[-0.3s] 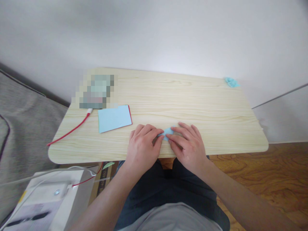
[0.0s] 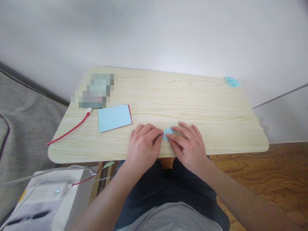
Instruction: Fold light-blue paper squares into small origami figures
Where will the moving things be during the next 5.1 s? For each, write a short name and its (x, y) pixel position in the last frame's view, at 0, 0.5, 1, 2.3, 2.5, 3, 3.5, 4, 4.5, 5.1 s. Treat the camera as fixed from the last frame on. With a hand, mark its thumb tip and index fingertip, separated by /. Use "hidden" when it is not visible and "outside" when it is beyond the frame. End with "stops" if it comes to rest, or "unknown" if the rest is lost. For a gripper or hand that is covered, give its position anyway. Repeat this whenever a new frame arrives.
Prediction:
left hand: (162, 135)/(163, 136) (159, 134)/(164, 135) (158, 136)/(163, 136) (163, 142)/(166, 141) (163, 143)/(166, 142) (163, 142)/(165, 142) (159, 140)/(165, 140) (160, 141)/(167, 138) (157, 143)/(168, 144) (157, 146)/(164, 146)
right hand: (172, 142)/(167, 138) (170, 140)/(167, 138) (169, 138)/(167, 135) (174, 142)/(170, 140) (174, 145)/(171, 143) (174, 142)/(174, 143) (175, 141)/(173, 142) (172, 140)/(172, 140) (178, 138)/(172, 135) (180, 141)/(173, 142)

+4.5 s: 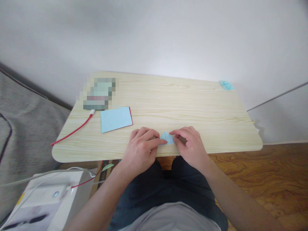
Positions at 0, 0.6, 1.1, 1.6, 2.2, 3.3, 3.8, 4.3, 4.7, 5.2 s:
folded light-blue origami paper: (167, 138) (166, 138) (165, 138) (165, 139) (169, 140) (170, 132) stops
left hand: (156, 142)/(167, 143) (156, 145)/(163, 145) (159, 144)/(163, 137) (159, 144)/(165, 133) (167, 143)/(167, 142) (161, 135)/(164, 135) (163, 139)/(165, 140) (165, 137)/(164, 138) stops
right hand: (176, 138)/(171, 135) (178, 140)/(171, 141) (167, 141)/(170, 136) (167, 142)/(171, 134) (173, 138)/(175, 139) (179, 136)/(175, 136) (175, 140)/(173, 140) (175, 136)/(177, 136) stops

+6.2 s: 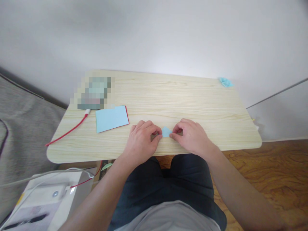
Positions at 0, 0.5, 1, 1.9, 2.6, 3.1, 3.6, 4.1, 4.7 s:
folded light-blue origami paper: (166, 132) (166, 133) (167, 132) (166, 133) (165, 132) (164, 133) (162, 127) (160, 96) (160, 99)
left hand: (161, 136)/(161, 136) (160, 135)/(160, 136) (160, 136)/(160, 136) (155, 136)/(162, 136) (152, 138)/(163, 137) (156, 139)/(164, 131) (158, 132)/(163, 128) (159, 99)/(157, 93) (157, 100)/(156, 95)
right hand: (172, 134)/(175, 135) (173, 135)/(176, 136) (175, 134)/(175, 132) (176, 134)/(175, 134) (169, 147)/(167, 137) (169, 143)/(165, 137) (168, 128)/(167, 129) (165, 94)/(162, 97) (163, 99)/(162, 101)

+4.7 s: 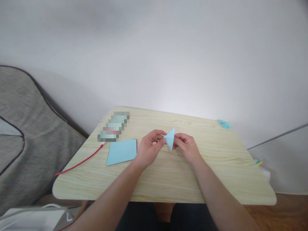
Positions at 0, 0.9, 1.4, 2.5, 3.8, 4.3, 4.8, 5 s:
folded light-blue origami paper: (170, 139) (174, 145) (172, 144) (168, 140) (169, 143) (168, 145) stops
left hand: (167, 140)/(167, 135) (171, 145)/(173, 139) (168, 141)/(169, 138) (166, 138)/(167, 133) (166, 140)/(167, 141) (165, 139)/(166, 144) stops

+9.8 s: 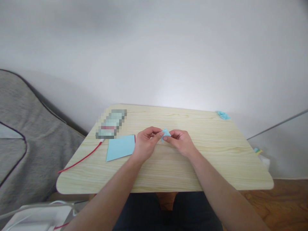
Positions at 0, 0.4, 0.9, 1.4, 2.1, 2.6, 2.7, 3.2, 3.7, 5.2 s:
right hand: (164, 138)/(165, 138) (164, 139)/(167, 141) (166, 139)/(167, 141) (167, 137)/(168, 139) (167, 136)/(167, 135) (169, 135)/(170, 134) (169, 135)/(170, 135) (170, 135)/(170, 132) (171, 135)/(171, 130) (171, 133)/(170, 129)

